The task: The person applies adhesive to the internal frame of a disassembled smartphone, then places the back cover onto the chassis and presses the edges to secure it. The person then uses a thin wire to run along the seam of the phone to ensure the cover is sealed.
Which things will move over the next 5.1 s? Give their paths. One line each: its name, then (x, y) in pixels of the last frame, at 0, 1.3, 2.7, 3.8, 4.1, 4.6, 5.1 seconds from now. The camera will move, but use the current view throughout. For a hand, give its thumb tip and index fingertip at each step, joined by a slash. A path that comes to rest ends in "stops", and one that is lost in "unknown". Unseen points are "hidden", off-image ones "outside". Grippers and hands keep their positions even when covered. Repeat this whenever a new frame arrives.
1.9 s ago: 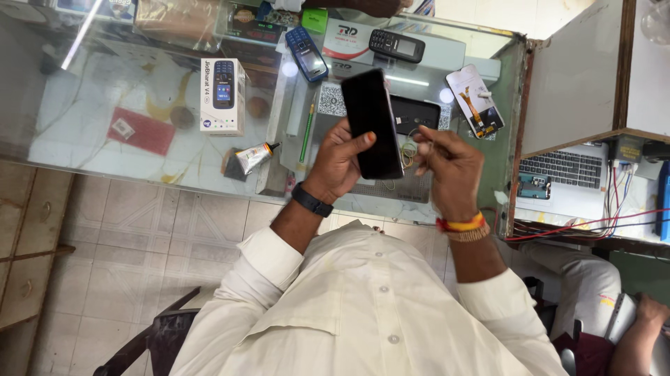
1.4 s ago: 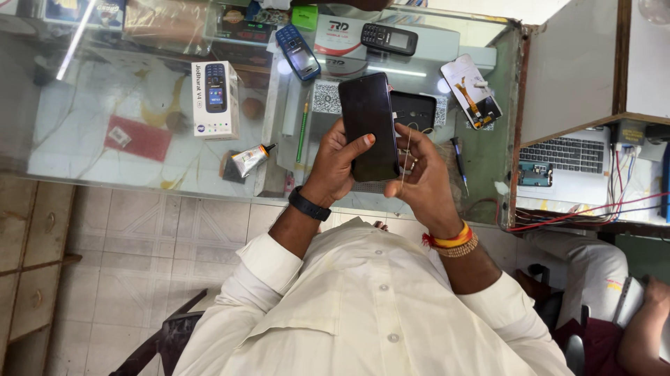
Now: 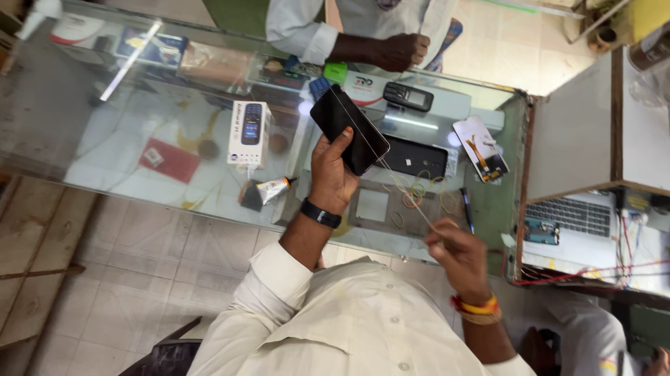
smartphone with purple-white back: (350, 129) (411, 194) (382, 187) (358, 161) (359, 158) (361, 153) (374, 157)
thin tan rubber band: (387, 167) (432, 194) (404, 218) (386, 179) (393, 190) (395, 188) (398, 172)
left hand: (351, 134)/(350, 120) (404, 207)/(409, 188) (381, 194)/(381, 182) (356, 165)/(360, 156) (357, 161)/(361, 152) (361, 158)/(364, 146) (375, 163)/(375, 149)
right hand: (430, 245)/(426, 235) (414, 221)/(430, 165) (379, 293)/(390, 241) (409, 235)/(403, 220) (410, 231)/(400, 222) (410, 235)/(402, 233) (405, 224)/(399, 213)

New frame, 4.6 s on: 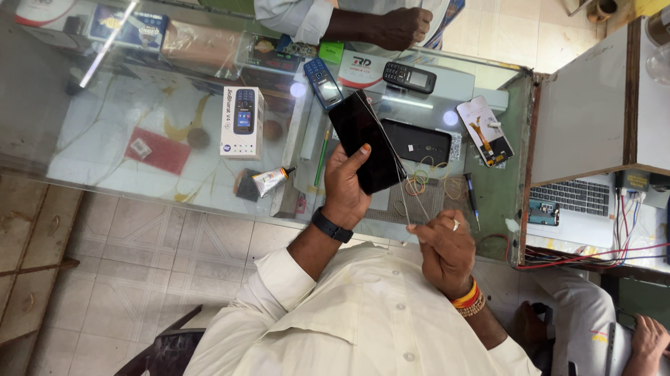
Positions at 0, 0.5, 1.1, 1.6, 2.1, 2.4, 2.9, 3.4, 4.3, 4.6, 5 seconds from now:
smartphone with purple-white back: (366, 142) (381, 145) (372, 142) (379, 146) (377, 145) (381, 146) (382, 151) (366, 144) (422, 33) (429, 38) (457, 120)
thin tan rubber band: (404, 180) (407, 161) (404, 165) (399, 162) (396, 158) (401, 156) (402, 157) (394, 174) (504, 98) (463, 54) (485, 108)
left hand: (367, 147)/(369, 134) (382, 153)/(381, 137) (379, 149)/(378, 137) (380, 150)/(380, 138) (378, 150)/(380, 138) (382, 150)/(388, 137) (388, 156)/(392, 138) (370, 147)/(372, 128) (428, 40)/(429, 1) (445, 54)/outside (446, 138)/(452, 100)
right hand: (421, 228)/(413, 227) (415, 217)/(409, 205) (430, 232)/(422, 235) (419, 209)/(439, 173) (405, 208)/(419, 176) (408, 207)/(420, 178) (408, 213)/(424, 182) (411, 228)/(416, 226) (610, 180)/(557, 141) (554, 139)/(492, 72) (470, 152)/(458, 101)

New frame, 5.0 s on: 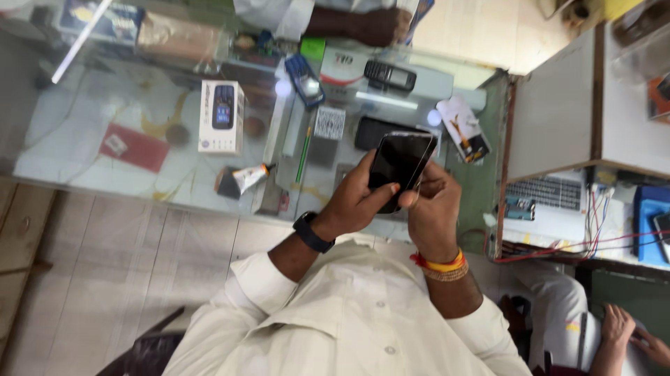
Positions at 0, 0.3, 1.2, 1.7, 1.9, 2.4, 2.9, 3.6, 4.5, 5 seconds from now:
smartphone with purple-white back: (401, 170) (395, 168) (340, 128) (336, 135) (333, 136) (323, 133) (323, 134) (320, 136) (332, 149) (396, 154)
thin tan rubber band: (421, 163) (415, 164) (380, 155) (377, 165) (371, 164) (365, 162) (363, 162) (365, 165) (371, 181) (436, 188)
left hand: (394, 184)/(398, 152) (391, 187)/(394, 155) (343, 129)/(345, 112) (335, 135)/(338, 117) (332, 137)/(336, 119) (324, 134)/(326, 116) (322, 135)/(326, 118) (320, 138)/(322, 120) (337, 149)/(338, 133) (417, 157)/(404, 136)
right hand: (406, 201)/(402, 153) (406, 193)/(401, 157) (434, 220)/(417, 229) (402, 222)/(391, 219) (399, 230)/(392, 230) (389, 212)/(379, 203) (391, 209)/(378, 208) (400, 218)/(392, 217) (424, 261)/(417, 265) (503, 242)/(526, 214)

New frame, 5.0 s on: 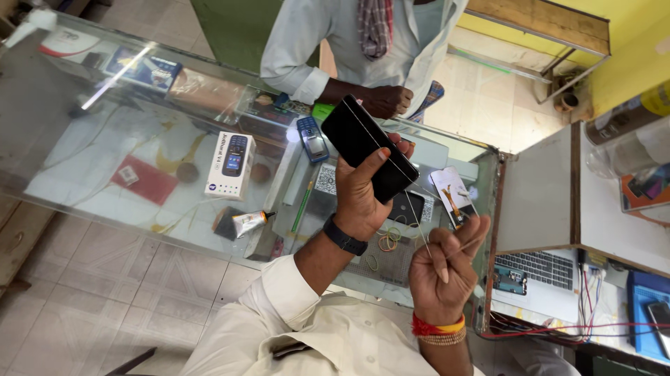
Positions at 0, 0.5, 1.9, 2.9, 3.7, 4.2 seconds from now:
smartphone with purple-white back: (370, 148) (386, 214) outside outside outside outside
thin tan rubber band: (406, 190) (415, 239) outside outside outside outside
left hand: (387, 152)/(380, 134) (419, 247)/(415, 205) outside outside outside outside
right hand: (459, 248)/(483, 224) (472, 336)/(461, 236) outside outside outside outside

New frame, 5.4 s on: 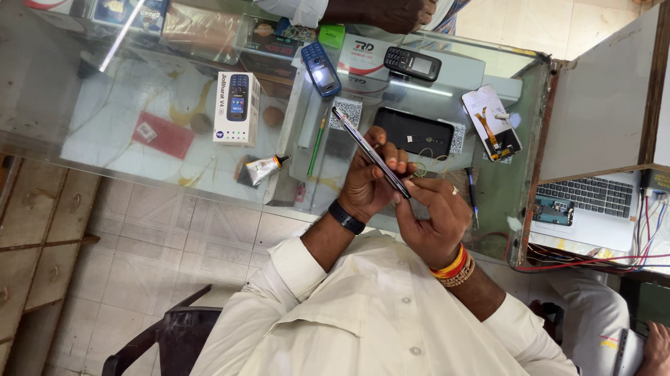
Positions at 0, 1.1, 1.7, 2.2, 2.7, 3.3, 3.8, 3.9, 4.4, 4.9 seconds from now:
smartphone with purple-white back: (371, 153) (373, 153) (370, 157) (373, 154) (372, 153) (369, 154) (372, 162) (373, 163) (362, 165) (360, 164)
thin tan rubber band: (375, 150) (377, 154) hidden hidden hidden (368, 158) (370, 164) (371, 165) (359, 166) (356, 166)
left hand: (381, 171)/(386, 135) (391, 184)/(387, 119) (385, 171)/(383, 140) (395, 171)/(380, 134) (400, 177)/(382, 126) (386, 187)/(391, 124) (388, 205)/(392, 134) (389, 208)/(391, 136) (379, 203)/(385, 136) (376, 200)/(386, 134)
right hand: (398, 193)/(411, 184) (395, 199)/(410, 190) (402, 190)/(413, 189) (410, 187)/(418, 187) (403, 190)/(414, 185) (404, 203)/(406, 197) (407, 215)/(402, 204) (406, 217)/(401, 205) (399, 210)/(395, 204) (397, 207)/(395, 202)

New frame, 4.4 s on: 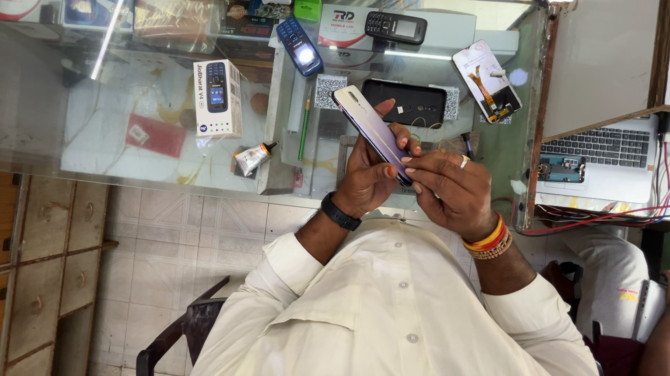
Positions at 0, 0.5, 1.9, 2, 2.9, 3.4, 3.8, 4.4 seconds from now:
smartphone with purple-white back: (373, 135) (371, 134) (379, 124) (379, 124) (370, 126) (377, 123) (374, 124) (334, 124)
left hand: (395, 171)/(392, 102) (391, 169)/(393, 100) (409, 146)/(382, 102) (411, 147)/(381, 100) (413, 152)/(360, 95) (422, 151)/(371, 98) (418, 146)/(363, 96) (383, 143)/(325, 92)
right hand: (415, 175)/(411, 169) (413, 173)/(411, 168) (427, 156)/(421, 147) (423, 161)/(421, 149) (419, 158)/(420, 148) (423, 154)/(428, 144) (434, 153)/(429, 137) (459, 144)/(457, 131)

